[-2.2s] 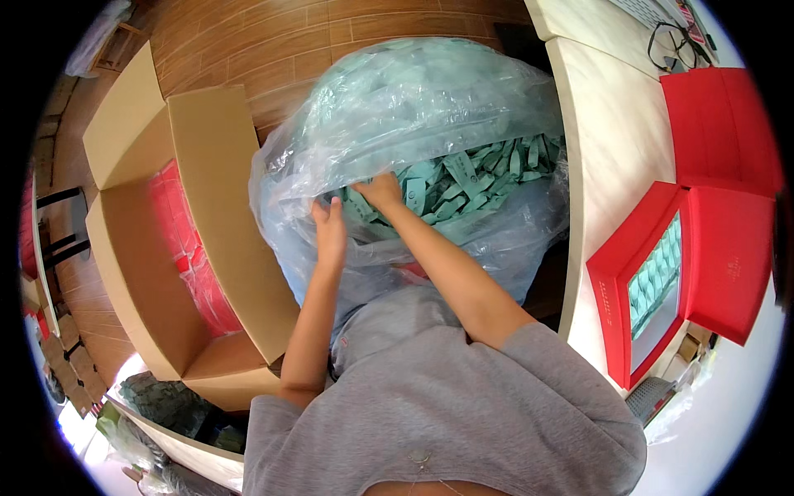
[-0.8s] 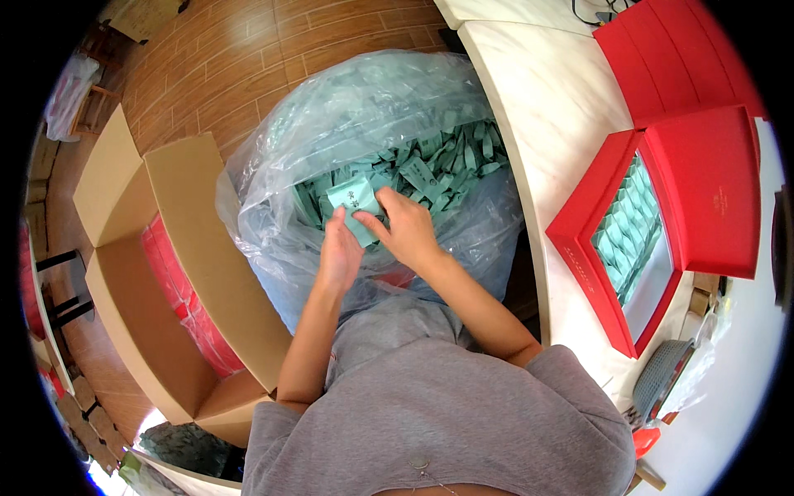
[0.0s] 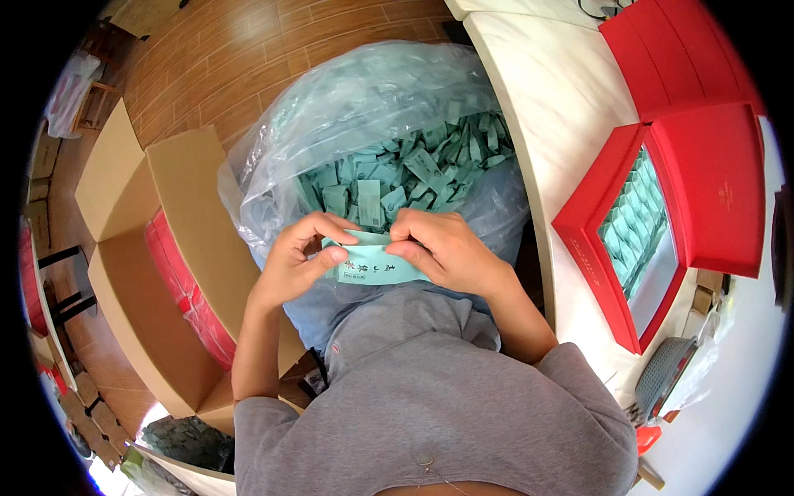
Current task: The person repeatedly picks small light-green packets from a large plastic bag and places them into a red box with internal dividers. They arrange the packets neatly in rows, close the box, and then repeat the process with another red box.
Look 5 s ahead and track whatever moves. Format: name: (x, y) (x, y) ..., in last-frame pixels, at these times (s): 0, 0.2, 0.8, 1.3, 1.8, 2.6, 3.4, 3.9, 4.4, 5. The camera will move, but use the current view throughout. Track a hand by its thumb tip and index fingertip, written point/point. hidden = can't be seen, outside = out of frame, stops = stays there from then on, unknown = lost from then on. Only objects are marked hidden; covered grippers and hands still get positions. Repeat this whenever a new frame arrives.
bunch of light-green packets: (372, 260) (372, 220) (320, 261) (369, 229) (323, 243) (323, 238) (351, 213) (314, 209) (288, 221) (270, 285)
left hand: (342, 252)/(346, 238) (285, 222)/(289, 178) (327, 252)/(325, 235) (346, 209)/(364, 205) (320, 225)/(324, 228) (327, 223)/(320, 219) (354, 216)/(337, 191) (278, 200)/(315, 182) (252, 235)/(271, 194) (263, 281)/(261, 253)
right hand: (388, 252)/(405, 244) (390, 240)/(408, 233) (400, 196)/(402, 182) (377, 189)/(372, 195) (366, 202)/(377, 194) (377, 214)/(385, 199) (368, 190)/(370, 188) (361, 235)/(373, 221) (350, 244)/(362, 238) (334, 263)/(354, 277)

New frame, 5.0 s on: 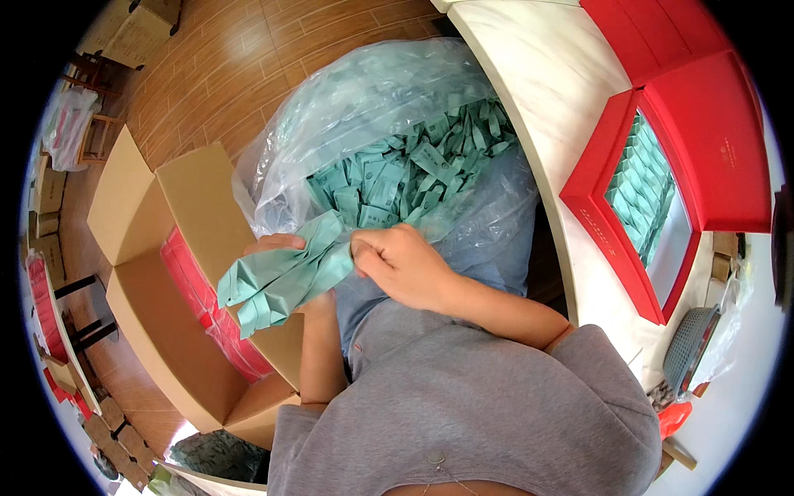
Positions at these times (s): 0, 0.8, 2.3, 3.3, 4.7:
bunch of light-green packets: (288, 275) (303, 231) (685, 227) stops
left hand: (281, 274)/(277, 249) (254, 263)/(293, 209) (438, 194)/(445, 187) (270, 142)/(251, 133) (351, 215)/(360, 216)
right hand: (350, 252)/(370, 265) (341, 259)/(351, 186) (687, 254)/(710, 242) (352, 104)/(367, 99) (383, 218)/(352, 206)

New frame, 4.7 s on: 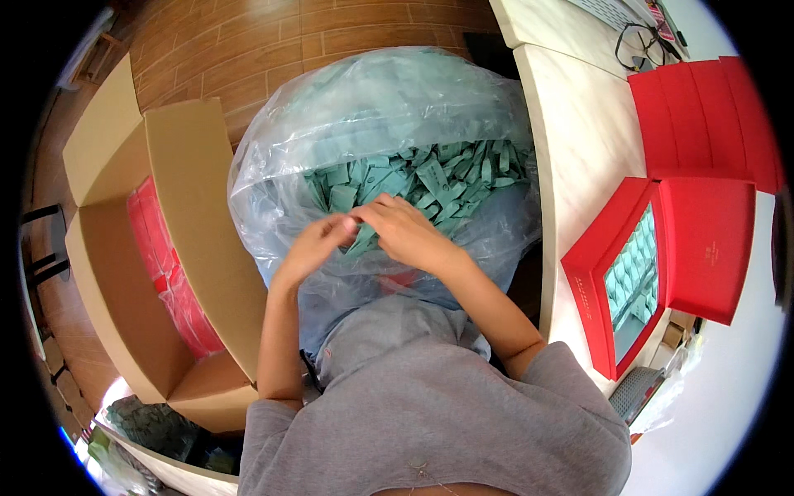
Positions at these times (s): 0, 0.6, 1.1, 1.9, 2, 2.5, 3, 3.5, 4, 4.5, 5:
bunch of light-green packets: (360, 236) (332, 231) (344, 233) (338, 222) (335, 224) (336, 223) (384, 220) (551, 298) (637, 332) (626, 309) hidden
left hand: (353, 223)/(356, 222) (347, 215)/(348, 204) (339, 211)/(356, 214) (344, 210)/(340, 208) (339, 211)/(342, 209) (342, 212)/(332, 203) (398, 226)/(366, 181) (526, 329)/(520, 219) (487, 278)/(494, 254) (474, 269)/(478, 254) (407, 219)/(408, 203)
right hand: (384, 233)/(356, 215) (424, 182)/(443, 155) (383, 241)/(357, 215) (384, 228)/(371, 217) (389, 195)/(385, 185) (391, 194)/(393, 189) (406, 203)/(397, 188) (541, 318)/(588, 305) (627, 343)/(647, 340) (611, 324)/(657, 311) (500, 272)/(501, 264)

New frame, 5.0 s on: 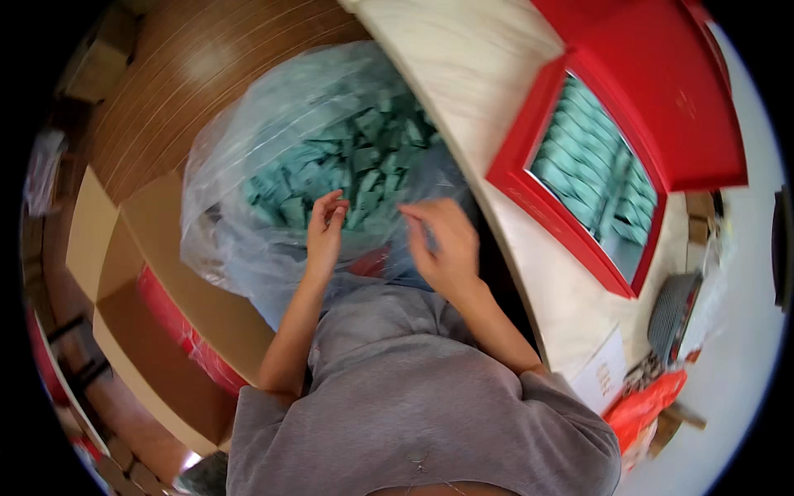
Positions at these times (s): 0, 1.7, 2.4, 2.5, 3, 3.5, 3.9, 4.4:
bunch of light-green packets: hidden (293, 232) (291, 237) (292, 234) (303, 220) (306, 213) (302, 219) (340, 214)
left hand: (337, 208)/(337, 194) (310, 222)/(268, 206) (297, 227)/(289, 217) (293, 224)/(294, 214) (289, 216)/(309, 205) (292, 213)/(304, 201) (306, 212)/(297, 193) (348, 221)/(321, 179)
right hand: (415, 219)/(409, 210) (369, 212)/(365, 202) (371, 189)/(370, 166) (361, 180)/(361, 158) (327, 247)/(318, 228) (340, 212)/(332, 183) (349, 176)/(349, 176) (355, 199)/(343, 209)

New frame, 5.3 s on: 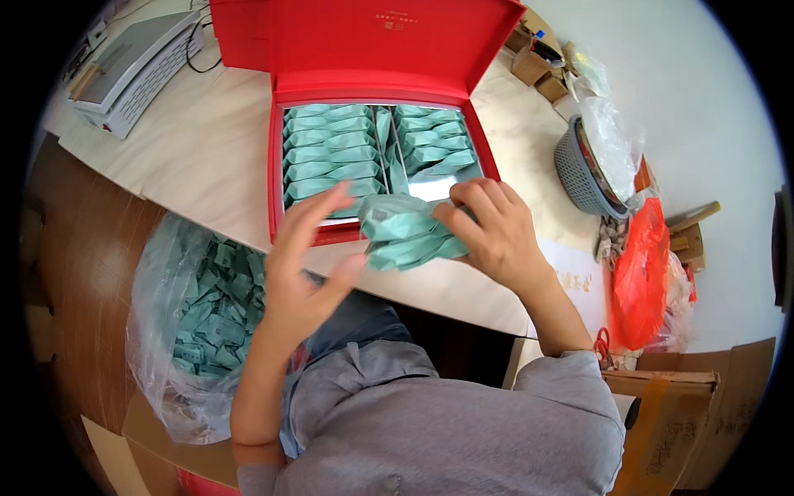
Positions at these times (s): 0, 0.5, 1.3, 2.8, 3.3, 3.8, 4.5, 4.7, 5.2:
bunch of light-green packets: (412, 232) (408, 244) (433, 173) hidden hidden hidden hidden hidden hidden
small bunch of light-green packets: hidden hidden hidden (218, 359) (184, 395) (202, 385) (215, 395) stops
left hand: (355, 259)/(339, 197) (366, 217)/(385, 212) (315, 243)/(328, 231) (214, 402)/(212, 394) (186, 371)/(189, 351) (252, 358)/(205, 333) (256, 369)/(209, 347) (254, 369)/(206, 347) (257, 374)/(212, 344)
right hand: (449, 235)/(447, 210) (435, 240)/(441, 210) (437, 192)/(453, 151) (234, 355)/(235, 340) (243, 386)/(222, 373) (232, 363)/(202, 344) (236, 375)/(216, 357) (235, 378)/(213, 362) (220, 347)/(214, 346)

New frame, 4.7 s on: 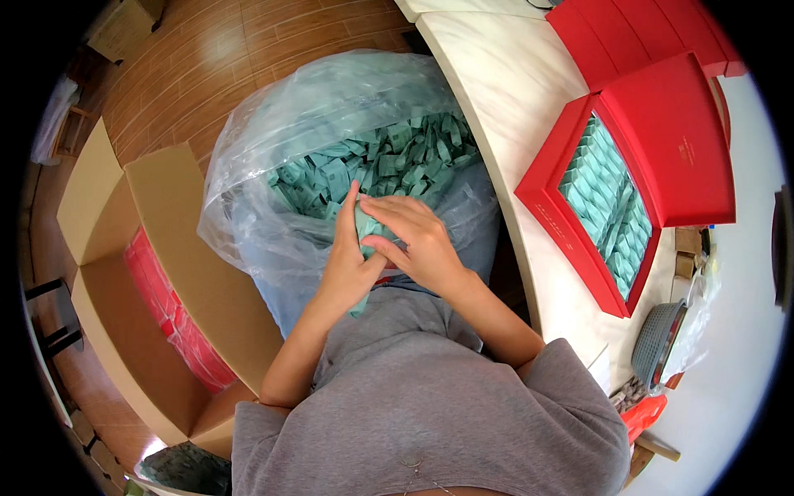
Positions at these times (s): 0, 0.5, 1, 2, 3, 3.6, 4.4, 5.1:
small bunch of light-green packets: (367, 242) (366, 246) (351, 249) (352, 208) (668, 295) (668, 279) stops
left hand: (383, 248)/(356, 185) (380, 253)/(363, 189) (358, 234)/(342, 179) (331, 171)/(366, 180) (593, 249)/(628, 255) (593, 277)/(616, 267) (609, 221)/(617, 220) (602, 230)/(610, 230)
right hand: (370, 240)/(369, 207) (392, 203)/(385, 196) (383, 208)/(384, 197) (381, 205)/(395, 166) (633, 309)/(641, 298) (616, 300)/(629, 280) (613, 245)/(633, 223) unknown

